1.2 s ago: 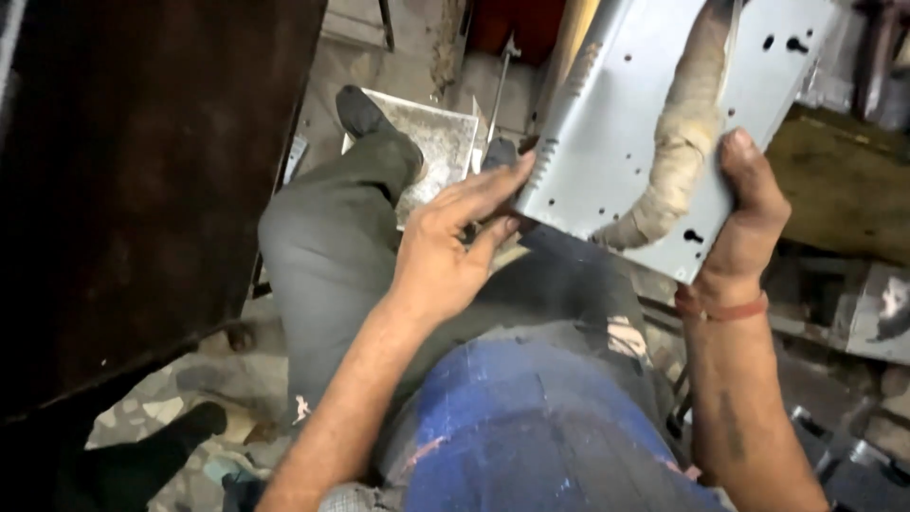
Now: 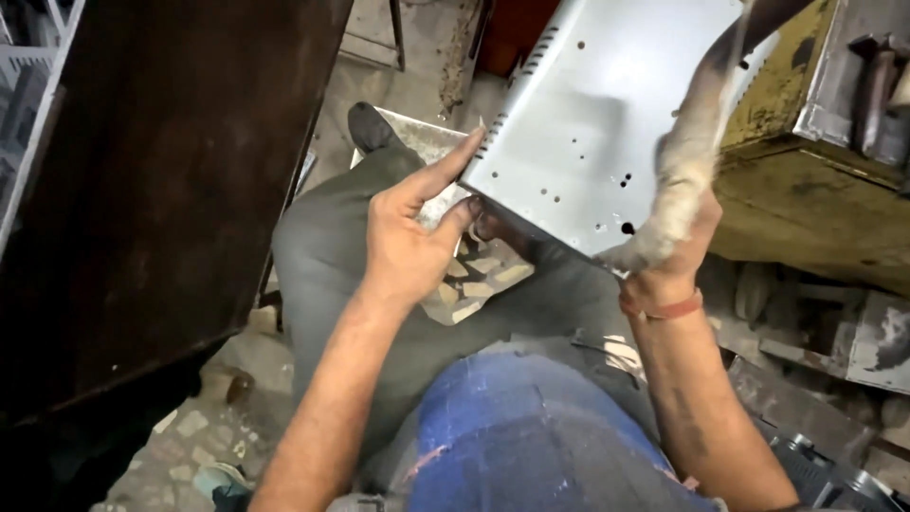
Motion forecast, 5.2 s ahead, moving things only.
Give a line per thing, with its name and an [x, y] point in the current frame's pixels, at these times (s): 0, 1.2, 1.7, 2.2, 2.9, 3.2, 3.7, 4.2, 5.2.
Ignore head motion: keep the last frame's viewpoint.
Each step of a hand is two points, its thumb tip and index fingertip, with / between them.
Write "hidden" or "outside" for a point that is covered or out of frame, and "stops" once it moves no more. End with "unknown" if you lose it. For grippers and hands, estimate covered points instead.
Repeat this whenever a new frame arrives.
grey vented sheet-metal casing: [611, 121] [553, 218] [637, 223] [641, 211] [649, 198] [644, 218] [492, 287] [439, 257] [473, 114]
left hand: [470, 208]/[475, 134] [545, 241]/[537, 152] [549, 257]/[563, 160] [547, 253]/[564, 155] [534, 198]/[549, 142] [507, 211]/[516, 150] [369, 289]/[399, 253] [494, 263]/[468, 266] [546, 146]/[527, 135]
right hand: [668, 164]/[672, 126] [560, 278]/[589, 203] [602, 271]/[588, 198] [598, 255]/[590, 191] [605, 256]/[579, 190] [604, 277]/[609, 228] [564, 371]/[570, 263] [560, 335]/[593, 234] [553, 221]/[591, 175]

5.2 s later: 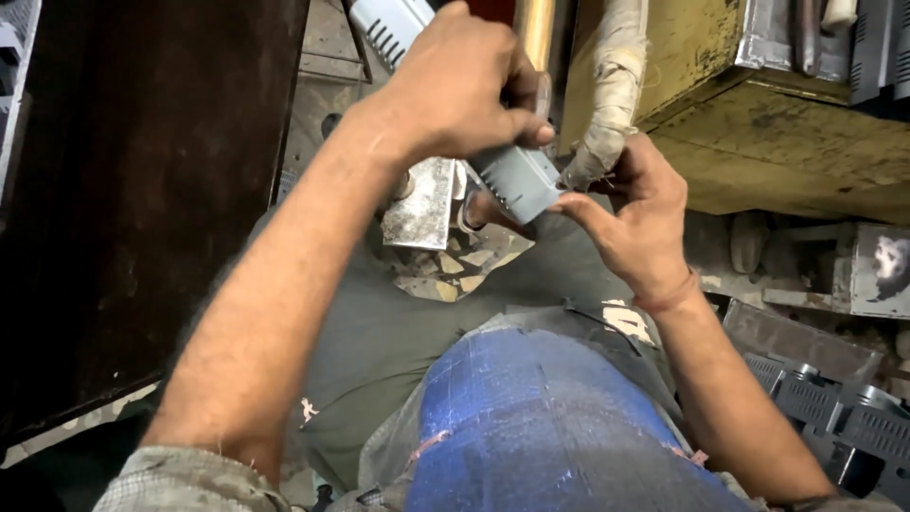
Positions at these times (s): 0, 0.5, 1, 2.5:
grey vented sheet-metal casing: [462, 107] [467, 102] [464, 92] [604, 292]
left hand: [537, 131]/[516, 122] [538, 130]/[506, 115] [538, 121]/[509, 109] [511, 262]/[515, 266]
right hand: [550, 204]/[583, 155] [564, 200]/[589, 150] [587, 176]/[591, 138] [619, 248]/[628, 257]

